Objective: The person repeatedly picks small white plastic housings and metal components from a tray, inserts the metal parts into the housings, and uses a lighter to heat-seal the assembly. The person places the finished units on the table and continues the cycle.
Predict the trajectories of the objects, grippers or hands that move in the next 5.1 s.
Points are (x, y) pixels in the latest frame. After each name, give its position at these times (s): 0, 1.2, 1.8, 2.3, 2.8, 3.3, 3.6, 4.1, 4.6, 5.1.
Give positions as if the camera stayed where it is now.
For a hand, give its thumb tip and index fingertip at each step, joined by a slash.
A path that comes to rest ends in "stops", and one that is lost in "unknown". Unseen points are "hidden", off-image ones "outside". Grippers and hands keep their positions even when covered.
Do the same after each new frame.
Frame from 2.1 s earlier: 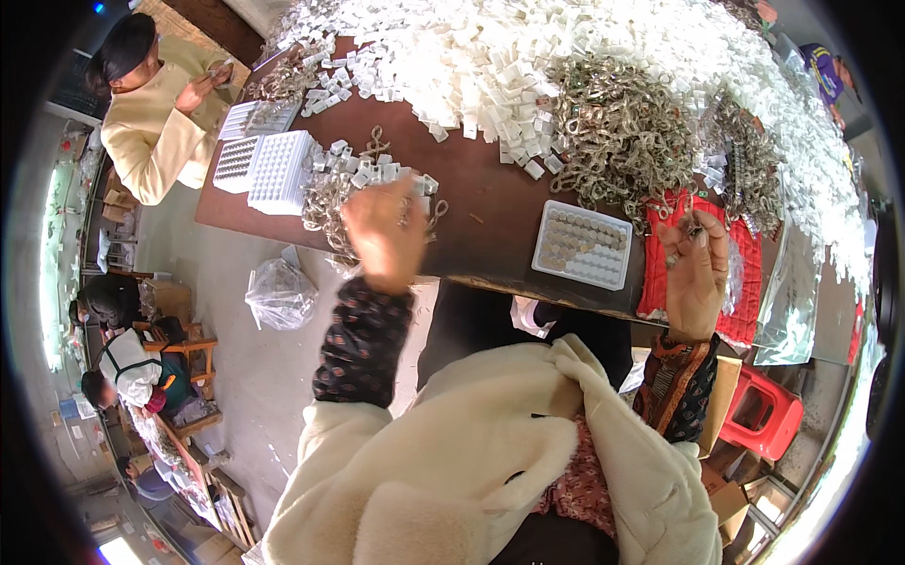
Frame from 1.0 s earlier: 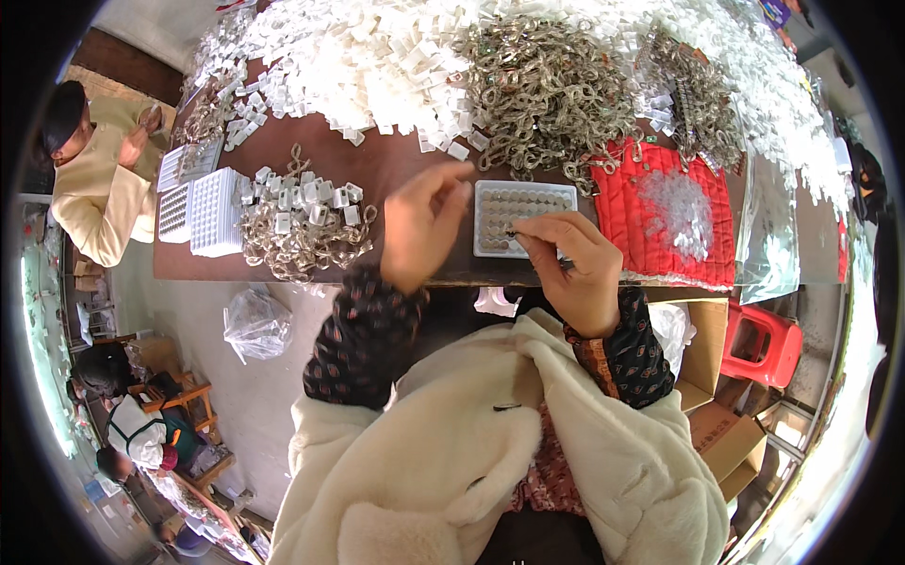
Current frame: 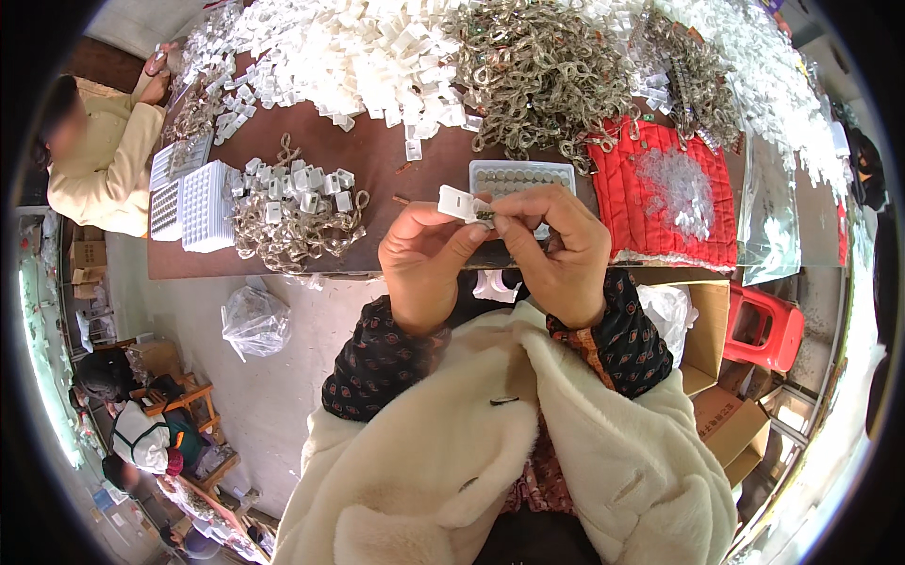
white hinged plastic housing: (461, 205) (446, 199) (445, 211) (432, 211) (454, 216) (473, 214) (475, 219) (483, 222) (453, 216) (473, 220)
coiled LED wire with circuit board: (485, 216) (458, 214) (449, 227) (434, 224) (455, 230) hidden hidden hidden (458, 229) (467, 235)
left hand: (475, 233)/(460, 212) (457, 233)/(444, 217) (439, 238)/(437, 223) (424, 231)/(422, 218) (444, 236)/(445, 221) (462, 240)/(463, 223) (464, 245)/(466, 230) (470, 246)/(470, 233) (442, 234)/(443, 224) (462, 244)/(464, 229)
right hand: (506, 219)/(502, 206) (481, 241)/(477, 222) (477, 244)/(499, 237) (559, 213)/(554, 198) (539, 208)/(531, 196) (495, 236)/(489, 226) (498, 236)/(488, 226) (498, 239)/(490, 229) (526, 220)/(517, 204) (499, 236)/(496, 227)

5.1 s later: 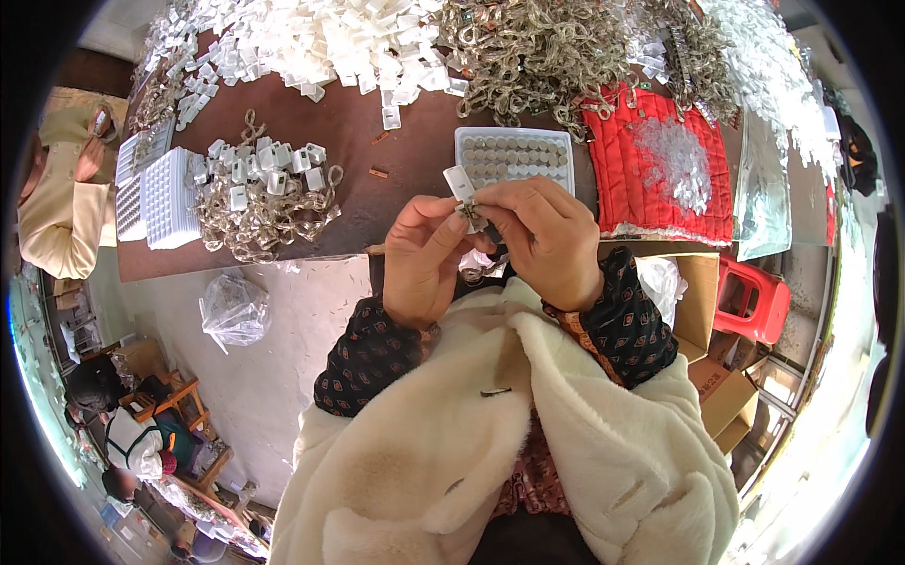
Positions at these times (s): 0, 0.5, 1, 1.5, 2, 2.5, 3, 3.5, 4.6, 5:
white hinged plastic housing: (462, 194) (467, 199) (474, 209) (466, 226) (458, 224) (490, 216) (515, 228) (504, 250) (395, 183) (362, 164)
white hinged plastic housing: hidden hidden hidden hidden hidden hidden hidden hidden (440, 72) (495, 216)
coiled LED wire with circuit board: (455, 210) (465, 218) (476, 225) (468, 283) (476, 287) (513, 264) hidden hidden hidden hidden
left hand: (450, 220)/(452, 204) (446, 222)/(455, 209) (452, 224)/(461, 213) (439, 218)/(461, 204) (432, 223)/(466, 202) (480, 216)/(487, 212) (488, 226)/(499, 210) (486, 248)/(488, 230) (374, 156)/(368, 128) (478, 231)/(484, 215)
right hand: (492, 211)/(490, 201) (489, 222)/(480, 208) (489, 190)/(471, 184) (485, 241)/(476, 232) (488, 235)/(489, 232) (630, 174)/(630, 153) (543, 217)/(538, 213) (521, 249)/(523, 242) (450, 68)/(441, 61) (513, 207)/(504, 186)

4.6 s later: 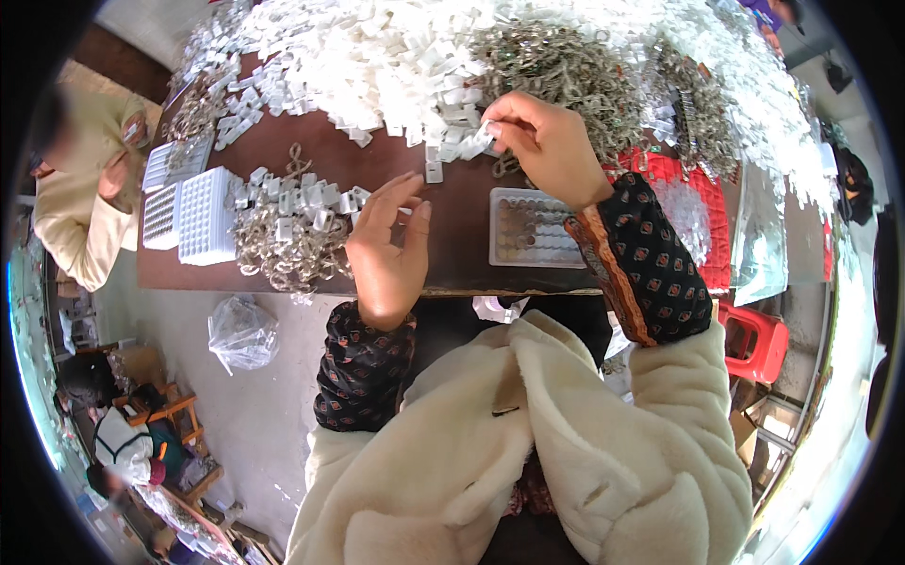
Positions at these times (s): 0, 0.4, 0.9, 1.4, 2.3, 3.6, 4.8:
white hinged plastic housing: (436, 233) (406, 213) stops
white hinged plastic housing: (484, 136) (524, 269) (506, 262) (511, 262) (495, 253) (483, 235) (509, 241)
coiled LED wire with circuit board: hidden hidden hidden (677, 115) (523, 266) (492, 256) (524, 299)
left hand: (420, 208)/(417, 181) (508, 282)/(513, 267) (495, 276)/(500, 261) (498, 275)/(506, 261) (511, 274)/(500, 253) (483, 270)/(474, 258) (499, 270)/(501, 254)
right hand: (493, 133)/(485, 125) (541, 262)/(533, 243) (644, 147)/(653, 150) (680, 117)/(680, 116) (542, 272)/(537, 259) (516, 285)/(511, 258) (541, 269)/(536, 257)

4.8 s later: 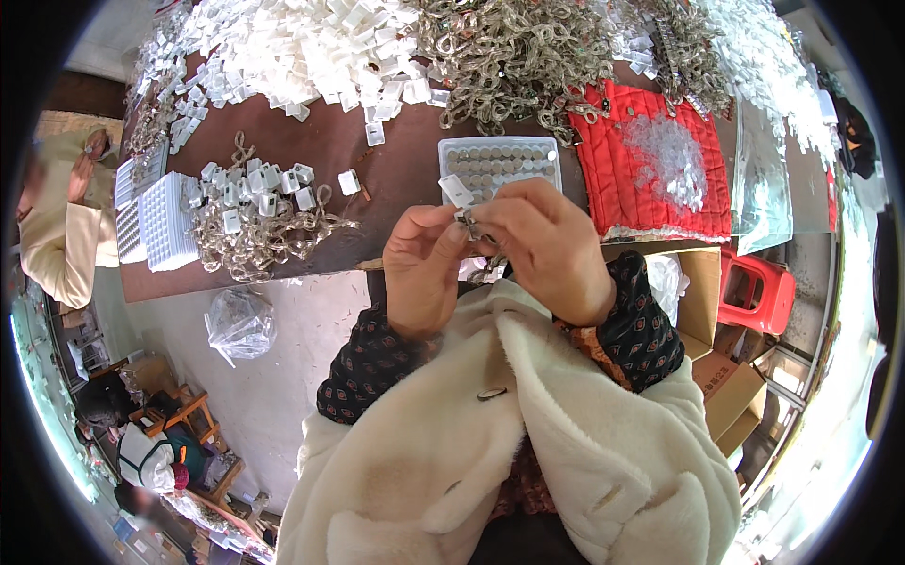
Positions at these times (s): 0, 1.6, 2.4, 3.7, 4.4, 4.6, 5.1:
white hinged plastic housing: (460, 198) (442, 209) (461, 221) (495, 229) (535, 232) (521, 236) (494, 241)
coiled LED wire with circuit board: (484, 263) (476, 269) (472, 284) (501, 267) (523, 273) (499, 275) (487, 278)
left hand: (451, 232)/(451, 214) (438, 239)/(439, 222) (439, 239)/(447, 224) (463, 230)/(467, 230) (500, 237)/(501, 214) (495, 241)/(492, 217) (473, 239)/(478, 222)
right hand: (498, 227)/(489, 213) (480, 226)/(473, 211) (479, 205)/(461, 194) (625, 196)/(626, 179) (583, 214)/(586, 201) (546, 242)/(547, 224) (544, 226)/(516, 211)

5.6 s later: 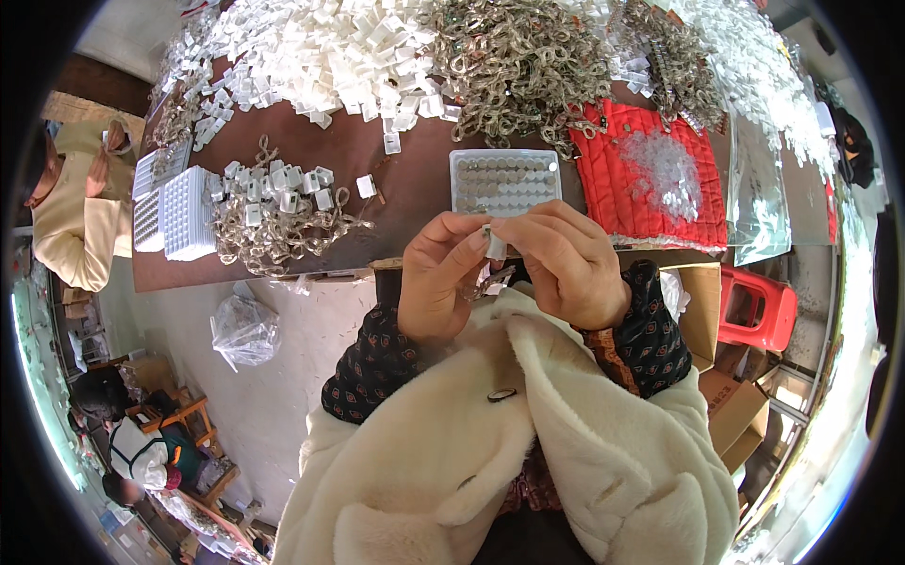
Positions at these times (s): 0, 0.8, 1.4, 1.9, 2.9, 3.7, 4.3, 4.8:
white hinged plastic housing: (495, 242) (485, 245) (439, 234) (413, 216) (368, 184) stops
coiled LED wire with circuit board: (492, 280) (482, 280) (424, 275) hidden hidden hidden hidden hidden
coiled LED wire with circuit board: hidden hidden hidden (590, 147) (477, 218) (513, 199) (472, 182) (460, 212)
left hand: (474, 236)/(484, 222) (469, 244)/(473, 227) (426, 235)/(423, 218) (394, 194)/(385, 177) (464, 215)/(463, 205) (378, 132)/(372, 133) (442, 197)/(436, 179) (449, 225)/(425, 211)
right hand: (523, 256)/(497, 221) (514, 256)/(488, 229) (532, 207)/(535, 197) (599, 147)/(600, 135) (495, 231)/(486, 204) (522, 200)/(515, 184) (480, 181)/(471, 162) (482, 215)/(477, 203)

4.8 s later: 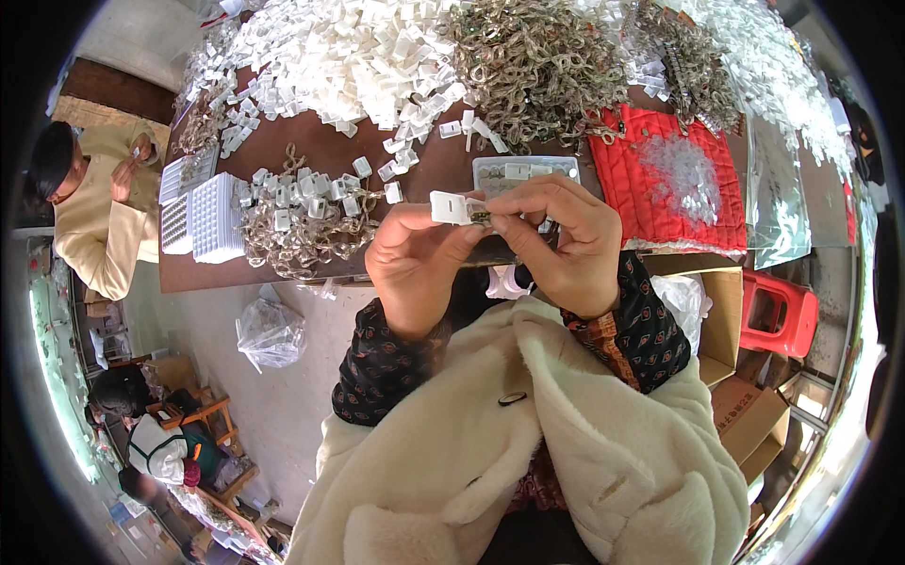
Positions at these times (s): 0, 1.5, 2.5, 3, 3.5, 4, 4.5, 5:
white hinged plastic housing: (455, 209) (451, 202) (500, 202) (497, 209) (469, 229) (473, 224) (476, 218) (484, 218)
coiled LED wire with circuit board: (482, 218) (461, 221) (515, 259) (500, 270) (486, 279) (491, 277) (490, 276) (493, 286)
left hand: (472, 230)/(449, 217) (450, 234)/(440, 216) (487, 229)/(487, 210) (485, 240)/(485, 223) (454, 247)/(462, 236) (459, 242)/(465, 229) (462, 237)/(468, 223) (470, 241)/(475, 225)
right hand: (503, 220)/(499, 209) (494, 251)/(488, 220) (557, 200)/(554, 186) (521, 249)/(505, 218) (529, 218)/(516, 200) (519, 222)/(517, 209) (521, 211)/(510, 197) (507, 232)/(503, 224)

